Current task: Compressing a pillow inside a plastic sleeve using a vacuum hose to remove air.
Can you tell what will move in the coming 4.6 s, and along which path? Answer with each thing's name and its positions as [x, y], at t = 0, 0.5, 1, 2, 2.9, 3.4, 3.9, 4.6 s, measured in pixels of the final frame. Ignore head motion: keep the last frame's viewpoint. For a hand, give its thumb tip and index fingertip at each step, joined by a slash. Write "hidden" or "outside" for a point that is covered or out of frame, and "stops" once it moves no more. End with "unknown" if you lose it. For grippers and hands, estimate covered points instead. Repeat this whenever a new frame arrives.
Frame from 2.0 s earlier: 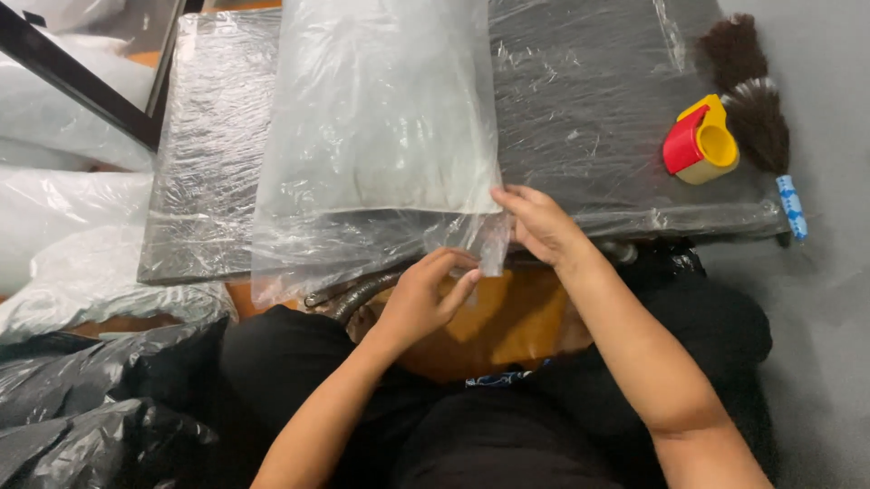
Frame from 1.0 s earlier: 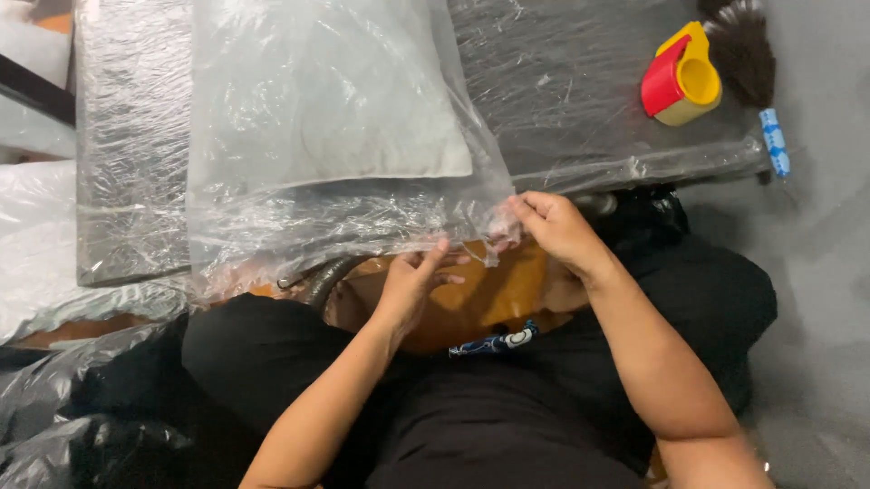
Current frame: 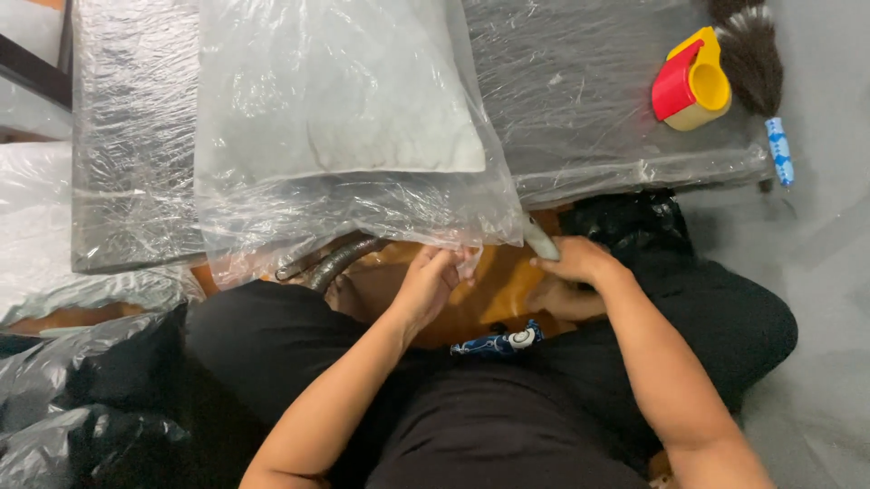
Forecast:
vacuum hose with grey nozzle: [546, 246] [554, 264] [524, 281] [519, 265] stops
left hand: [464, 250]/[461, 249] [482, 243]/[478, 255] [488, 235]/[480, 238] [493, 243]/[491, 252] [506, 257]/[487, 231] [499, 249]/[483, 235] [504, 252]/[483, 231] [508, 250]/[491, 234]
right hand: [533, 262]/[552, 245] [532, 295]/[556, 264] [533, 288]/[529, 273] [517, 272]/[516, 225] [517, 244]/[512, 228] [509, 236]/[510, 215] [512, 236]/[520, 218] [528, 226]/[514, 223]

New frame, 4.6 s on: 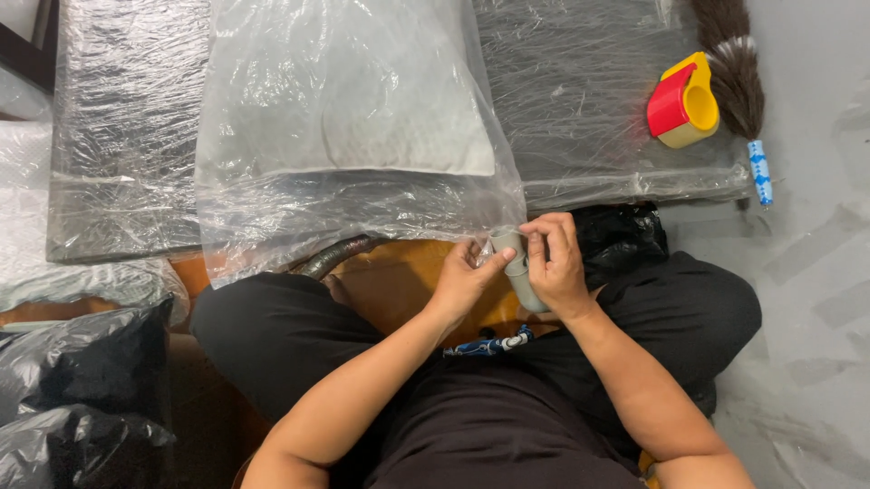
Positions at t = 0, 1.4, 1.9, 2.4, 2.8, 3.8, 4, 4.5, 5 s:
clear plastic sleeve with white pillow: [349, 111] [350, 109] [352, 110] [350, 112] [352, 108] [353, 104] [353, 105] [355, 103] [356, 77]
vacuum hose with grey nozzle: [519, 272] [531, 247] [526, 243] [519, 250] [524, 255] [514, 255] [511, 254] [512, 257] [503, 248]
left hand: [511, 254]/[493, 236] [493, 240]/[500, 233] [505, 250]/[506, 236] [522, 270]/[511, 232] [521, 264]/[504, 231] [488, 230]/[504, 229] [491, 234]/[499, 224] [492, 238]/[512, 251] [482, 241]/[513, 260]
right hand: [533, 230]/[519, 226] [518, 250]/[536, 213] [513, 242]/[531, 221] [522, 227]/[523, 220] [540, 232]/[537, 229] [524, 251]/[519, 246] [523, 253]/[518, 249] [529, 193]/[515, 204] [471, 215]/[471, 216]

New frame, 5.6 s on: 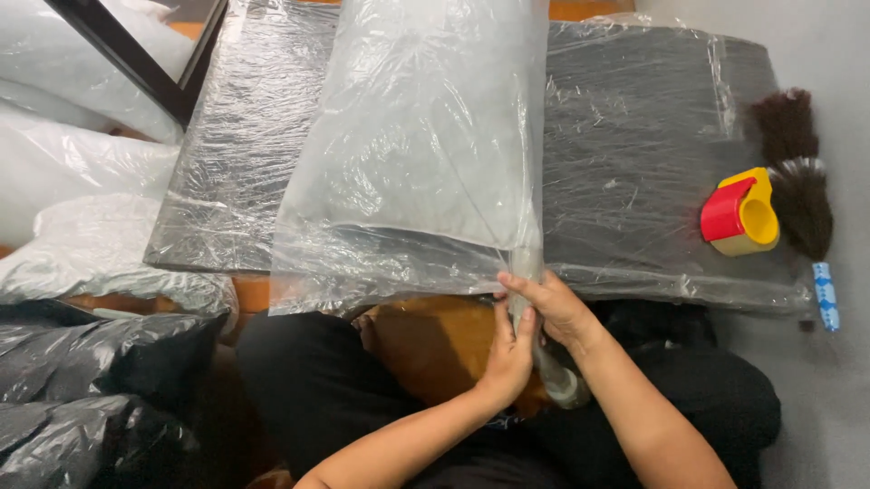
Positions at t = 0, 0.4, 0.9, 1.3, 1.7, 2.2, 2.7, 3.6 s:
clear plastic sleeve with white pillow: [428, 143] [429, 141] [429, 143] [430, 146] [429, 156] [428, 160] [452, 149] [460, 142]
vacuum hose with grey nozzle: [526, 315] [532, 316] [531, 316] [535, 312] [539, 316] [550, 322] [552, 324] [552, 329]
left hand: [530, 313]/[520, 297] [525, 316]/[522, 295] [533, 335]/[532, 326] [551, 341]/[545, 342] [555, 344]/[544, 339] [384, 285]/[383, 271] [394, 167]/[343, 125] [313, 239]/[280, 203]
right hand: [506, 275]/[505, 282] [511, 283]/[496, 286] [510, 272]/[508, 280] [511, 269]/[520, 280] [508, 276]/[528, 292] [525, 279]/[551, 299] [533, 283]/[533, 294] [530, 287]/[535, 307]

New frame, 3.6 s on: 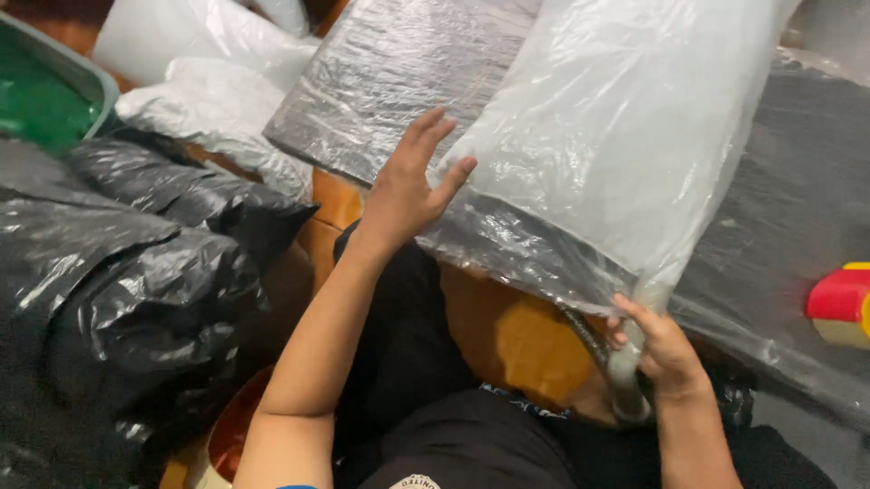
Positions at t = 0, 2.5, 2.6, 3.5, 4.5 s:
clear plastic sleeve with white pillow: [612, 129] [592, 166] [590, 167] [616, 133] [609, 136]
vacuum hose with grey nozzle: [631, 342] [616, 358] [616, 358] [624, 342] [620, 332]
right hand: [624, 295]/[619, 316] [607, 307]/[617, 327] [607, 307]/[618, 329] [604, 316]/[609, 327] [598, 311]/[602, 321]

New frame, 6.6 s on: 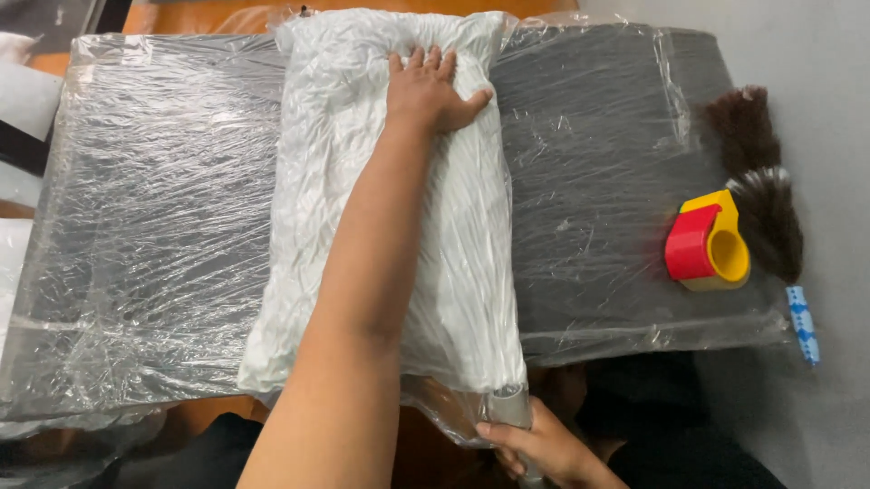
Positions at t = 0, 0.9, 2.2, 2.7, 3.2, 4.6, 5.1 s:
left hand: [485, 92]/[448, 48] [428, 71]/[375, 36] [422, 93]/[367, 49] [468, 158]/[434, 103] unknown
right hand: [484, 430]/[490, 434] [489, 432]/[495, 441] [490, 418]/[493, 416] [487, 419]/[497, 424] [487, 421]/[497, 428] [480, 420]/[480, 421] [479, 419]/[481, 422]

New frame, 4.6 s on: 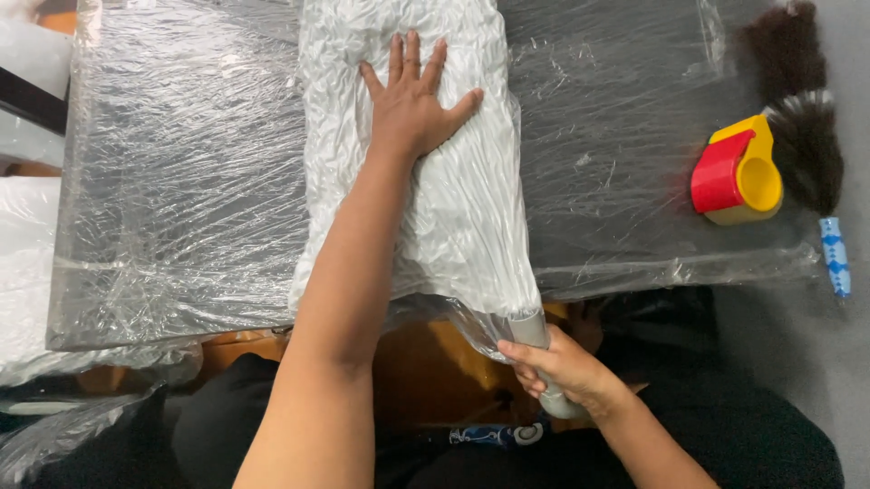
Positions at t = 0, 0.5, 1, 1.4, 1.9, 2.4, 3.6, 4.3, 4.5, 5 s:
vacuum hose with grey nozzle: [537, 356] [536, 354] [527, 350] [532, 351] [533, 359] [533, 352] [529, 342] [538, 338] [536, 335] [530, 339]
left hand: [478, 95]/[438, 41] [481, 95]/[441, 50] [506, 61]/[470, 21] [504, 64]/[464, 28] [405, 5]/outside [432, 24]/outside unknown

